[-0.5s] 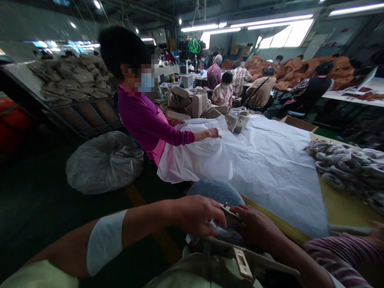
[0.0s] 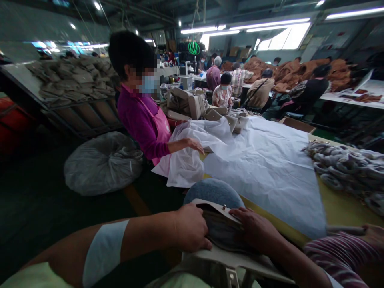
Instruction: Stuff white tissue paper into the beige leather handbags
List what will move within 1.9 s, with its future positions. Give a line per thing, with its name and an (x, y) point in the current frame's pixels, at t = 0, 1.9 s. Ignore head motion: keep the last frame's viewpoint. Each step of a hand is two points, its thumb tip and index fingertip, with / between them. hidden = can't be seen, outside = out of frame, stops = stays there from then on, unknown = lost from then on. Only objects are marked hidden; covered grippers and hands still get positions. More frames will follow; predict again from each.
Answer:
beige leather handbag: (227, 250) (237, 249)
left hand: (212, 249)/(198, 239) (216, 229)/(223, 220)
right hand: (241, 238)/(229, 216) (236, 211)/(234, 217)

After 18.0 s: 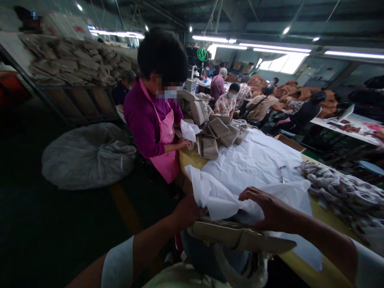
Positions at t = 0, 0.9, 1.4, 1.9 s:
beige leather handbag: (234, 237) (232, 246) (230, 245) (227, 250)
white tissue paper sheet: (225, 200) (220, 205) stops
right hand: (254, 228)/(237, 204) (270, 242)/(257, 227) (250, 220)/(247, 224) (247, 233)/(246, 245)

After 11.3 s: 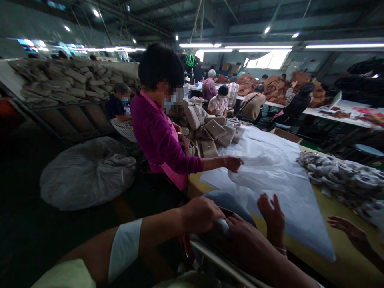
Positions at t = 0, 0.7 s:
beige leather handbag: (221, 252) (230, 253)
right hand: (265, 204)/(246, 208) (245, 237)/(233, 237)

